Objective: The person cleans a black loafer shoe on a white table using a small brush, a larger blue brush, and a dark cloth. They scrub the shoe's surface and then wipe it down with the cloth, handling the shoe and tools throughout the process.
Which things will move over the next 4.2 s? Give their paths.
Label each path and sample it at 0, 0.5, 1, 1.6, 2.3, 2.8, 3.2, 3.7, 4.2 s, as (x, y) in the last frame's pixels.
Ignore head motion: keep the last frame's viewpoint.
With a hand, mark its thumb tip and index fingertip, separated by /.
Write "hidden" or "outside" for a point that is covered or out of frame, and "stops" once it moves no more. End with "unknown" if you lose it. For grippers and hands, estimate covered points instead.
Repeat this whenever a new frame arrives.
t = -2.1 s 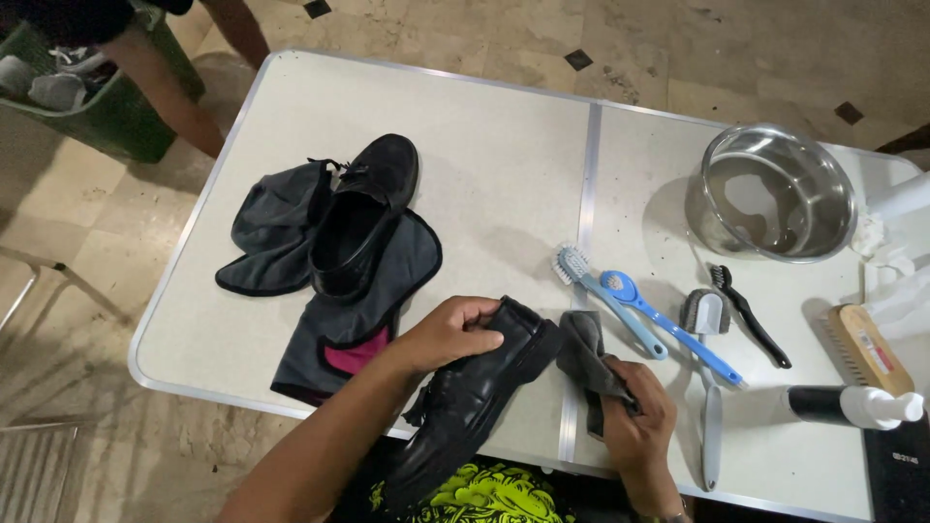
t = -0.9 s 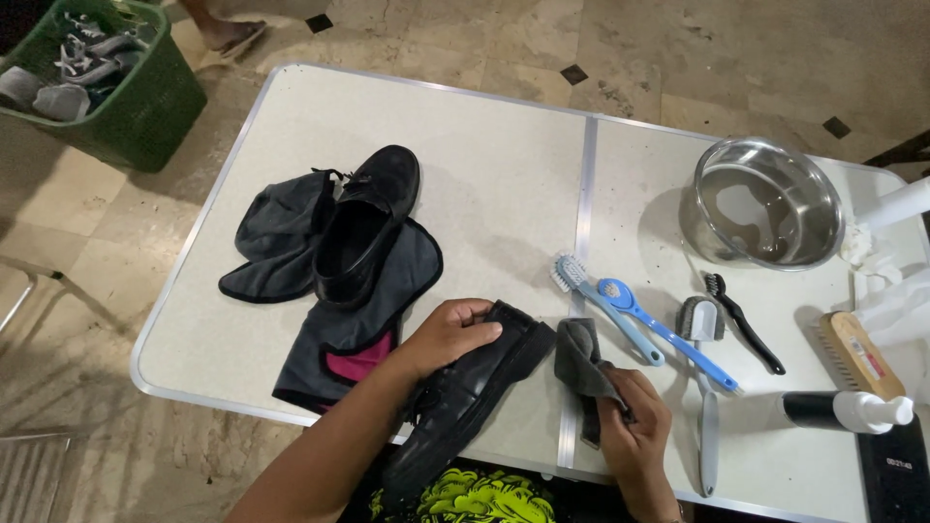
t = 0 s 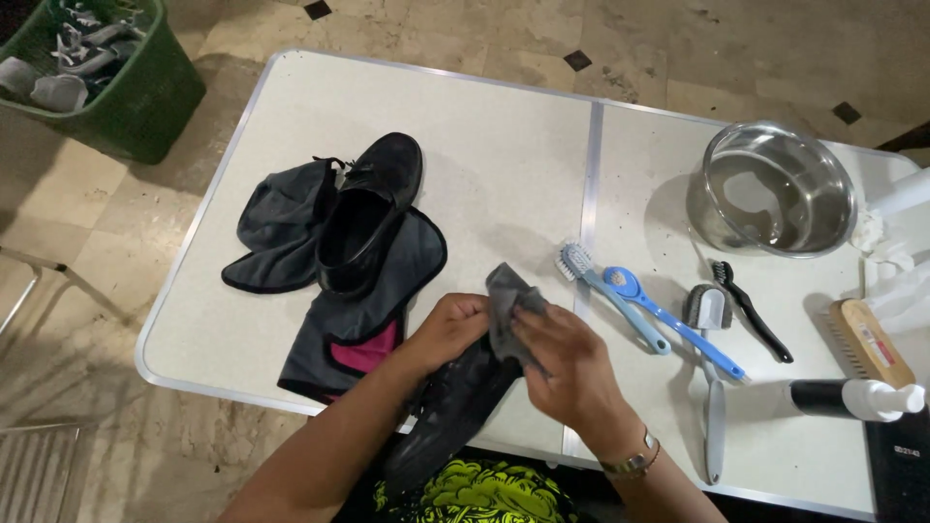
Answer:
right hand: (517, 344)/(507, 328) (534, 323)/(509, 322) (534, 307)/(510, 322) (526, 319)/(511, 339) (528, 316)/(516, 333) (529, 306)/(505, 307) (512, 319)/(498, 300) (524, 319)/(511, 302) (510, 322)/(494, 291)

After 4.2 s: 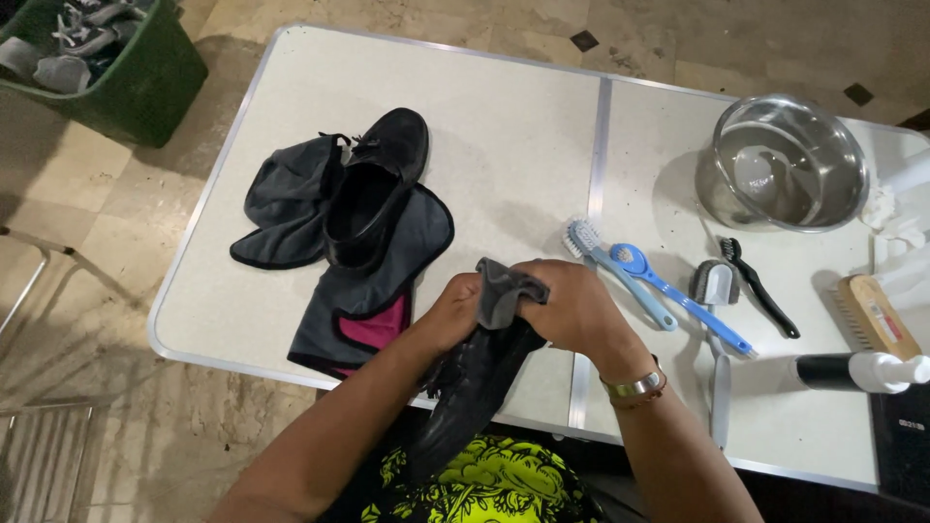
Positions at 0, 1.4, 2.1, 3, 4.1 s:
black tassel loafer: (475, 375) (484, 373) (478, 374) (470, 381) (462, 390)
small dark grey cloth: (506, 292) (542, 278) (514, 283) (523, 314) (478, 347)
left hand: (500, 287)/(505, 309) (500, 292)/(495, 318) (501, 294)/(492, 317) (504, 283)/(504, 311) (498, 283)/(470, 297)
right hand: (518, 300)/(502, 270) (541, 280)/(543, 276) (523, 299)/(524, 299) (527, 330)/(521, 308) (480, 377)/(483, 371)

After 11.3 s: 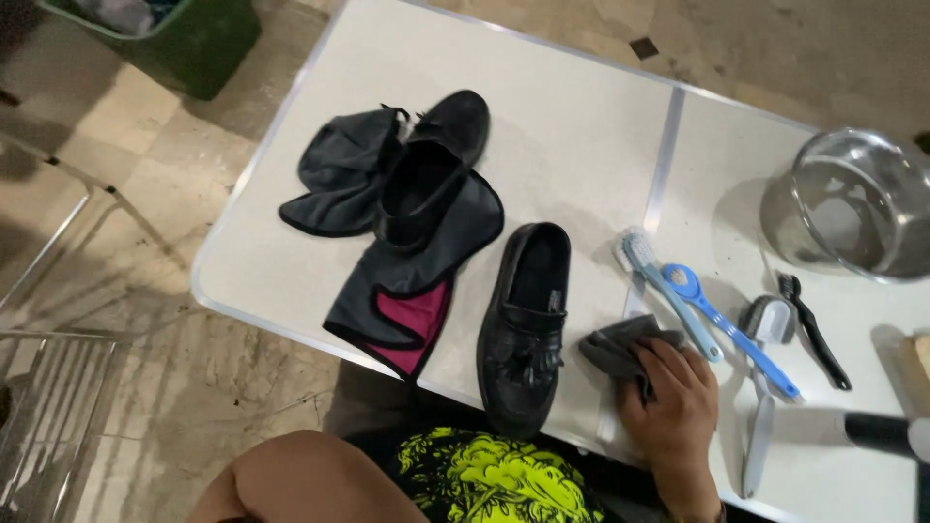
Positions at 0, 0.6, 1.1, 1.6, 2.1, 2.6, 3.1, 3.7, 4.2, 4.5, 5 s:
black tassel loafer: (526, 327) (526, 327) (526, 327) (526, 327) (523, 313) (526, 319) (484, 323) (474, 345) (507, 342) (512, 336) (524, 293)
small dark grey cloth: (628, 352) (628, 350) (642, 328) (633, 348) (620, 343) (554, 313) (644, 331) (562, 281) (542, 347) (533, 363) (576, 339)
right hand: (636, 376)/(636, 345) (632, 379)/(636, 345) (630, 348)/(641, 356) (639, 375)/(642, 357) (650, 353)/(656, 352) (547, 306)/(565, 304) (684, 316)/(694, 318) (559, 291)/(551, 311) (534, 371)/(513, 400) (516, 404)/(510, 410) (582, 322)/(581, 344)

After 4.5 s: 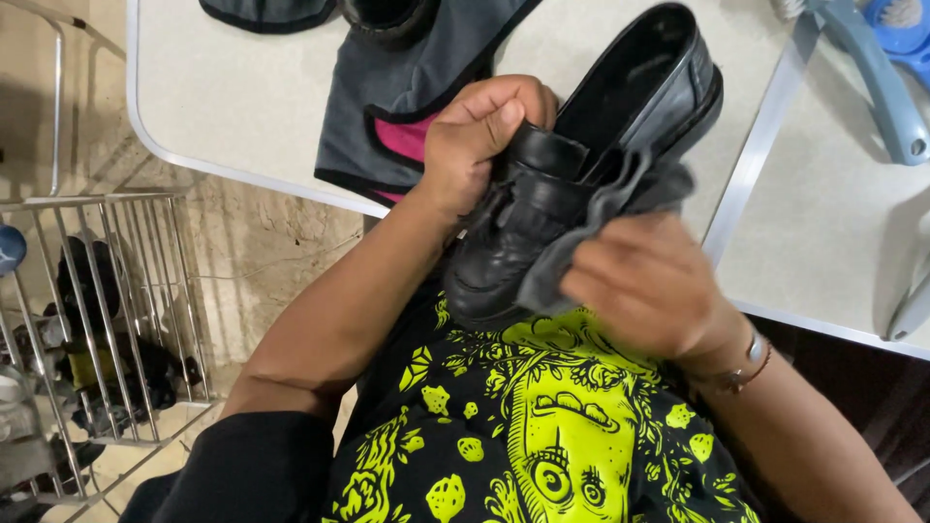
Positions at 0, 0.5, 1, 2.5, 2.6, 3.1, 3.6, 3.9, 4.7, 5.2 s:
black tassel loafer: (574, 167) (593, 96) (601, 100) (569, 99) (594, 112) (622, 153) (629, 169) (626, 172) (603, 187) (607, 194)
small dark grey cloth: (607, 215) (677, 166) (677, 216) (800, 243) (792, 247) (767, 218) (753, 177) (749, 174) (777, 166) (820, 158)
left hand: (519, 101)/(527, 145) (562, 37)/(563, 79) (572, 38)/(571, 80) (526, 92)/(522, 73) (555, 143)/(535, 97) (631, 230)/(611, 216) (577, 259)/(599, 234) (589, 250)/(595, 245) (536, 297)/(562, 227) (551, 210)/(503, 236)
right hand: (581, 278)/(571, 281) (690, 137)/(685, 172) (643, 257)/(609, 242) (910, 224)/(910, 219) (890, 233)/(892, 225) (729, 220)/(800, 165) (757, 167)/(782, 102) (739, 198)/(778, 126) (776, 165)/(793, 131) (791, 180)/(827, 135)

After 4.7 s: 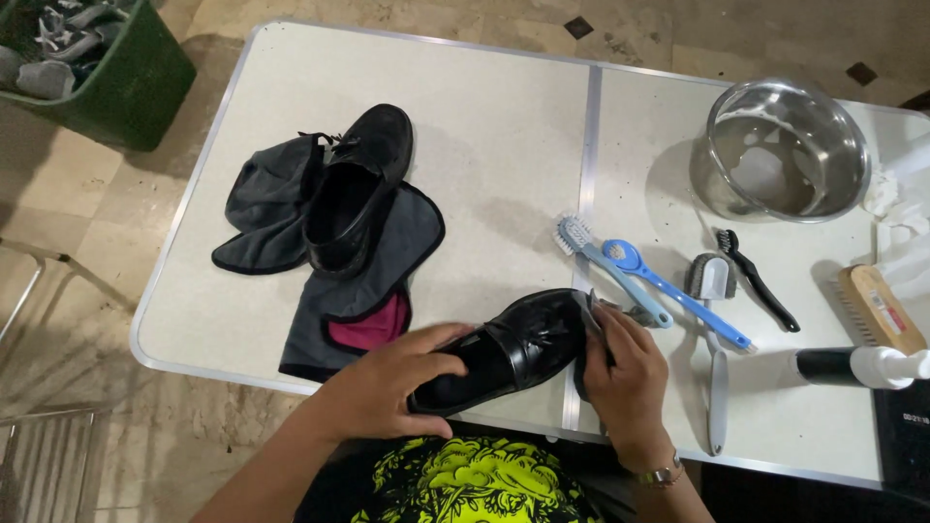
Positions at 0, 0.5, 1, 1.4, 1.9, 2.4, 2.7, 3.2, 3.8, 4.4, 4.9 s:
black tassel loafer: (501, 353) (503, 356) (497, 352) (493, 350) (505, 350) (502, 355) (498, 358) (505, 337) (516, 321) (512, 313) (514, 312)
small dark grey cloth: (593, 328) (605, 321) (582, 323) (573, 329) (599, 318) (591, 292) (590, 300) (524, 390) (503, 380) (493, 396) (488, 383)
left hand: (451, 437)/(464, 380) (456, 369)/(424, 391) (449, 360)/(416, 377) (444, 358)/(410, 373) (451, 363)/(419, 382) (447, 358)/(422, 380) (443, 353)/(416, 377) (445, 349)/(418, 372) (455, 357)/(425, 383) (463, 345)/(427, 380) (425, 335)/(462, 332)
right hand: (592, 328)/(593, 308) (596, 336)/(604, 309) (565, 359)/(569, 328) (562, 365)/(555, 341) (608, 280)/(633, 312) (604, 284)/(588, 270) (601, 300)/(592, 281) (515, 426)/(480, 400) (513, 410)/(485, 386) (467, 450)/(438, 424) (497, 407)/(464, 380)

